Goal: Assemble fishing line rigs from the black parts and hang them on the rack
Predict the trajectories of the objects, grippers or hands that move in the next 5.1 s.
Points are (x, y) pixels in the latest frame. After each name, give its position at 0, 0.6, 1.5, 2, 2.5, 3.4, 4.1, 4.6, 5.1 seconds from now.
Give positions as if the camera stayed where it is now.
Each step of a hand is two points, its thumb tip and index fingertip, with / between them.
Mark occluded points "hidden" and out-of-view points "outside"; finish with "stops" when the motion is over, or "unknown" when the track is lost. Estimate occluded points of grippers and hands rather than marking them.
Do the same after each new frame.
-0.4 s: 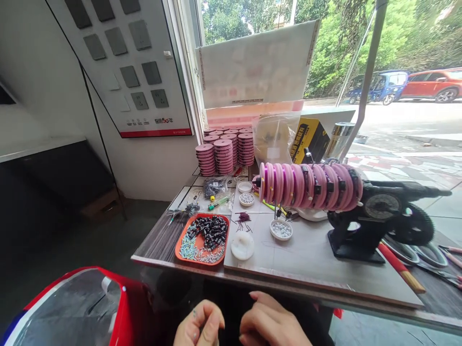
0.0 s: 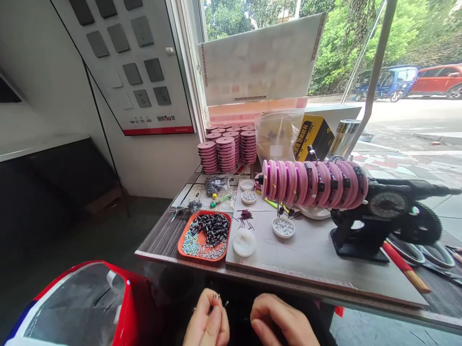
thin fishing line: hidden hidden (245, 318) (242, 318) (245, 322) (242, 306) (245, 321) (236, 340) (234, 315)

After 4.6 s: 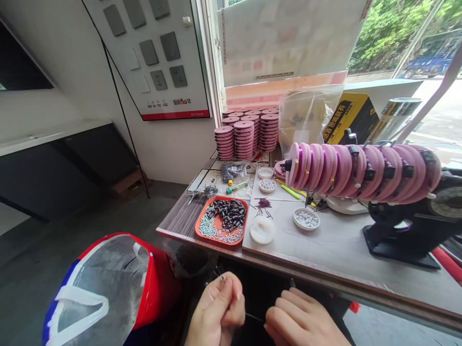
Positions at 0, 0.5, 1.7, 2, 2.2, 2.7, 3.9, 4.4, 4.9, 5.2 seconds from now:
thin fishing line: (254, 317) (251, 294) (252, 285) (248, 286) (253, 279) (256, 293) hidden hidden hidden hidden
left hand: (223, 272)/(230, 298) (242, 277)/(241, 293) (242, 284)/(243, 297) (243, 284)/(243, 297) (243, 286)/(245, 302) (252, 293)/(254, 300) unknown
right hand: (274, 305)/(284, 333) (270, 304)/(265, 311) (271, 297)/(264, 306) (266, 298)/(261, 310) (273, 291)/(266, 299) (272, 295)/(262, 286) (311, 239)/(291, 236) (294, 242)/(274, 214) (289, 307)/(266, 295) (276, 307)/(277, 322)

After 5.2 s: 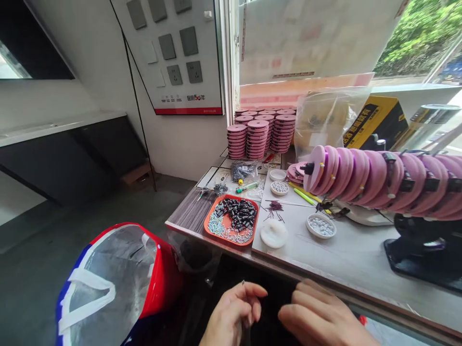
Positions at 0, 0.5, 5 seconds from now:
left hand: (253, 311)/(262, 299) (247, 322)/(262, 295) (247, 303)/(253, 302)
right hand: (292, 313)/(289, 328) (310, 239)/(304, 248) (269, 308)/(260, 299)

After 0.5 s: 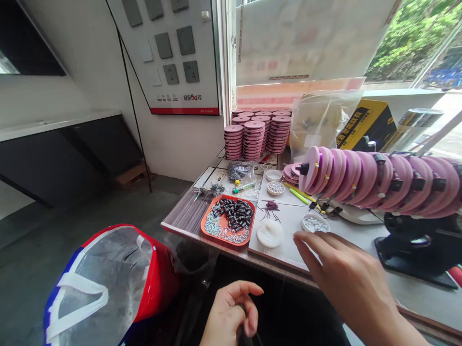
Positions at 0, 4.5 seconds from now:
left hand: (245, 322)/(260, 295) (245, 303)/(251, 302)
right hand: (308, 238)/(302, 247) (267, 307)/(258, 298)

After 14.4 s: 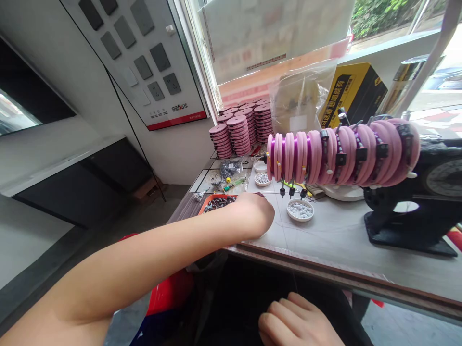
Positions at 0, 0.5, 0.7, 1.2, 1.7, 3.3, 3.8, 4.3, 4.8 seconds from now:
bunch of blue-grey stoppers on wires: hidden hidden hidden hidden hidden (210, 226) (193, 258) (202, 281) (201, 282)
tiny silver rig fitting: hidden hidden hidden hidden hidden hidden (218, 259) (229, 280) (228, 280)
left hand: (250, 226)/(259, 222) (249, 229)/(261, 222) (249, 221)/(258, 220) (252, 221)/(259, 222) (223, 201)/(235, 193) (202, 230)/(214, 230) (218, 257)/(210, 259) (229, 280)/(213, 282) (229, 280)/(212, 282)

